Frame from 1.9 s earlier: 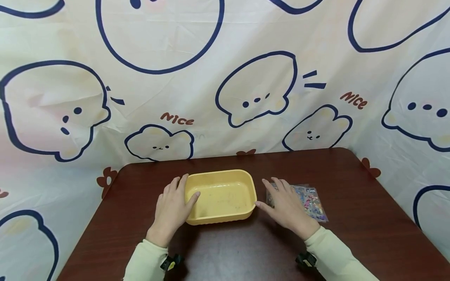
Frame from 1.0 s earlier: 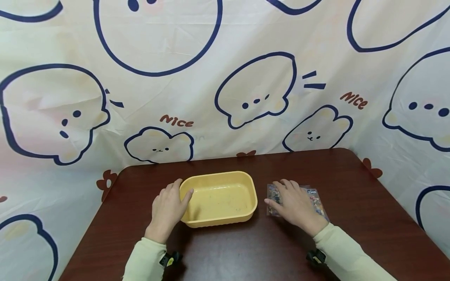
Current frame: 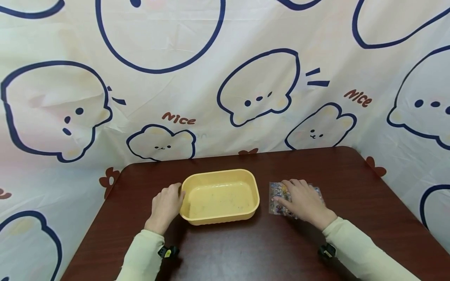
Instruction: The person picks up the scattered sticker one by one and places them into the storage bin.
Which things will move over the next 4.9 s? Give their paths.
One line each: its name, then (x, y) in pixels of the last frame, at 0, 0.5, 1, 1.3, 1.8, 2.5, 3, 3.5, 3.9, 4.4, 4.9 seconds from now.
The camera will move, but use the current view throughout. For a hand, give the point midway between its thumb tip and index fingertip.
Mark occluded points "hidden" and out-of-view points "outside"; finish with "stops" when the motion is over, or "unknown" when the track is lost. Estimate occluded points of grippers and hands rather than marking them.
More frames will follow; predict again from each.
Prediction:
clear sticker sheet with pony figures: (287, 198) (287, 198) (287, 198) (287, 198) (287, 198) (295, 201) (296, 202) (296, 202) (296, 201) stops
right hand: (275, 190) (277, 190) (280, 188) (282, 188) (286, 192) (294, 199) (293, 198) (294, 197) (293, 197) (294, 195) (296, 193)

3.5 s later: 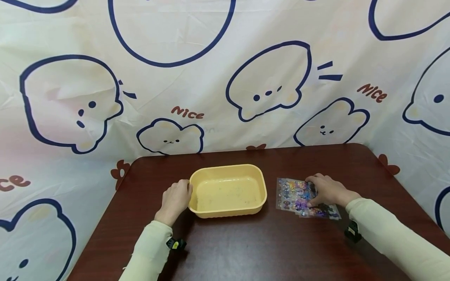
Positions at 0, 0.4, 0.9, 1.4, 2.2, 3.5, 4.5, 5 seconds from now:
clear sticker sheet with pony figures: (304, 197) (304, 197) (305, 196) (307, 196) (311, 195) (314, 194) (308, 180) (304, 178)
right hand: (302, 193) (301, 193) (302, 191) (304, 190) (306, 186) (318, 186) (319, 178) (316, 176)

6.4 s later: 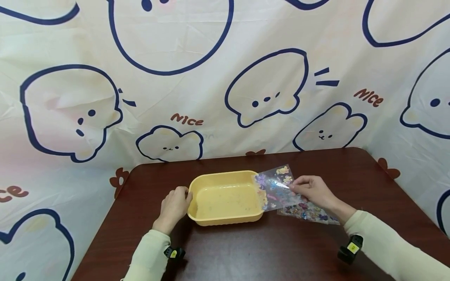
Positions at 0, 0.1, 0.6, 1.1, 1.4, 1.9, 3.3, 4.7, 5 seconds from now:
clear sticker sheet with pony figures: (277, 188) (275, 188) (265, 190) (256, 192) (253, 193) (250, 194) (244, 200) (219, 204) (219, 204)
right hand: (287, 188) (285, 188) (274, 190) (265, 190) (261, 191) (255, 192) (250, 190) (253, 196) (254, 195)

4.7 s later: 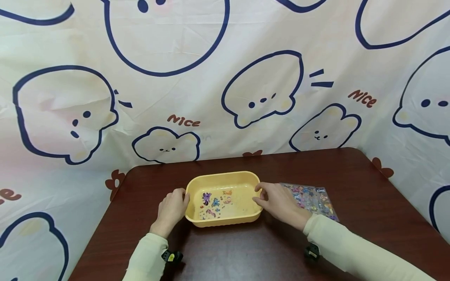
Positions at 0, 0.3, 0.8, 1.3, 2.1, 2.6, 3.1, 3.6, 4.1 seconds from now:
right hand: (250, 196) (251, 196) (256, 195) (265, 191) (276, 191) (282, 192) (289, 195) (296, 200) (296, 201)

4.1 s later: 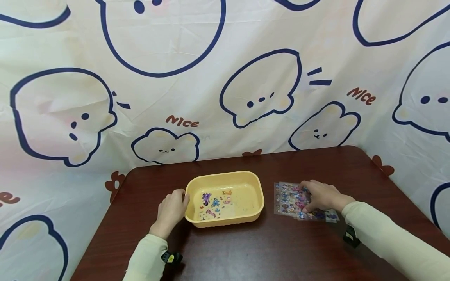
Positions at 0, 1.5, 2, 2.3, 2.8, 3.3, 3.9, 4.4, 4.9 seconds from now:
right hand: (296, 200) (293, 197) (295, 196) (296, 194) (298, 192) (303, 193) (309, 192) stops

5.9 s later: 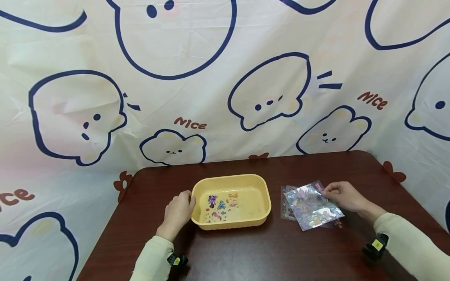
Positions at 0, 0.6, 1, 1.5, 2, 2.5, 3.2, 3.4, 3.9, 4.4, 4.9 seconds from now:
clear sticker sheet with cartoon border: (313, 205) (310, 195) (308, 192) (300, 193) (293, 193) (288, 194) (280, 195) (278, 196) (272, 196) (263, 196) (256, 197)
right hand: (318, 195) (318, 186) (315, 183) (309, 183) (302, 184) (295, 186) (287, 188) (285, 188) (279, 188) (271, 188) (265, 188)

